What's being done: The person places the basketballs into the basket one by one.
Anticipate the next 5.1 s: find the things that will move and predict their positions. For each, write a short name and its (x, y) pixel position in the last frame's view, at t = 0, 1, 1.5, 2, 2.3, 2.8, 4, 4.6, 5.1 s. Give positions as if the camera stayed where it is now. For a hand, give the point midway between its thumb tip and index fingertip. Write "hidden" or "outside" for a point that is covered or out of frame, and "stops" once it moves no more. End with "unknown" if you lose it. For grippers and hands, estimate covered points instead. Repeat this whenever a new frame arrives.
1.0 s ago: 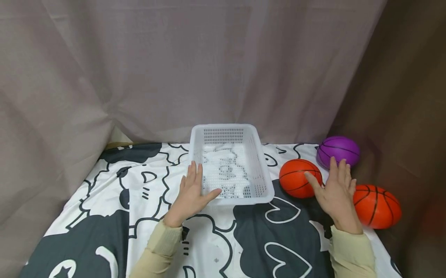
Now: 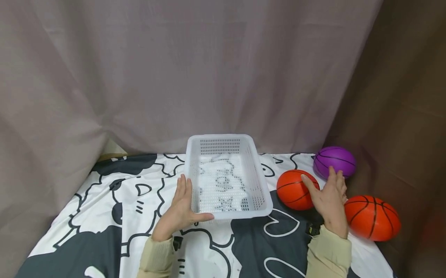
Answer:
orange toy basketball: (297, 190) (297, 190) (297, 190) (295, 189) (294, 189) (294, 189) (301, 185) stops

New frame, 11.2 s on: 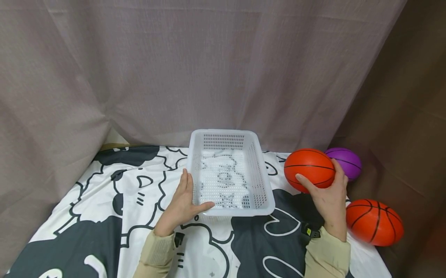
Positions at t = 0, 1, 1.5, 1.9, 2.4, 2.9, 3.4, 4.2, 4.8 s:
orange toy basketball: (309, 170) (296, 168) (284, 167) (281, 167) (274, 168) (268, 170) (216, 178) stops
right hand: (324, 166) (310, 164) (299, 164) (295, 164) (288, 165) (282, 166) (292, 163) (368, 183) (380, 207)

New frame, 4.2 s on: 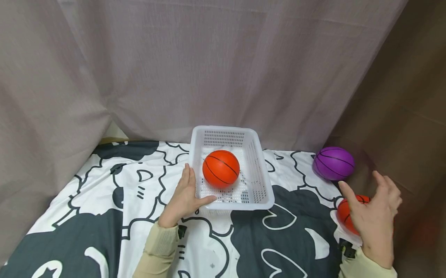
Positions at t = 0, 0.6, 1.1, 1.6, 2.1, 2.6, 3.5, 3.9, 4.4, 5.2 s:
orange toy basketball: (356, 213) (356, 213) (362, 212) (360, 214) (361, 217) (359, 215) (347, 205) (342, 201) (337, 199) (325, 191)
right hand: (363, 179) (373, 202) (368, 206) (371, 210) (369, 209) (371, 208) (360, 198) (355, 194) (350, 192) (338, 185)

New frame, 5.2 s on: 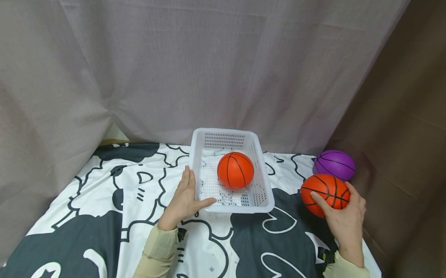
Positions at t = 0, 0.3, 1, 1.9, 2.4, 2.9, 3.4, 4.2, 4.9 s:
orange toy basketball: (325, 195) (321, 193) (305, 188) (280, 184) (269, 184) (240, 186) stops
right hand: (338, 188) (335, 186) (318, 180) (291, 177) (279, 178) (288, 176) (320, 173) (359, 167) (348, 163)

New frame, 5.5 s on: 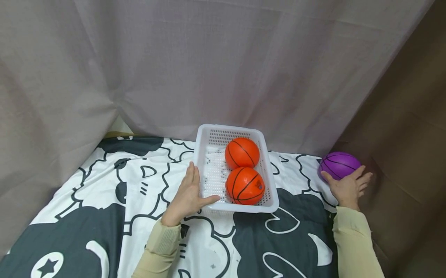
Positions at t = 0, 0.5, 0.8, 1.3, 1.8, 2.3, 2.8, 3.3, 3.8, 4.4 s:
purple toy basketball: (339, 168) (340, 168) (338, 170) (335, 175) (336, 176) (340, 174) (337, 167) (327, 163) (318, 158) (303, 156)
right hand: (350, 169) (348, 168) (348, 168) (348, 170) (348, 170) (352, 168) (350, 163) (340, 158) (331, 154) (316, 152)

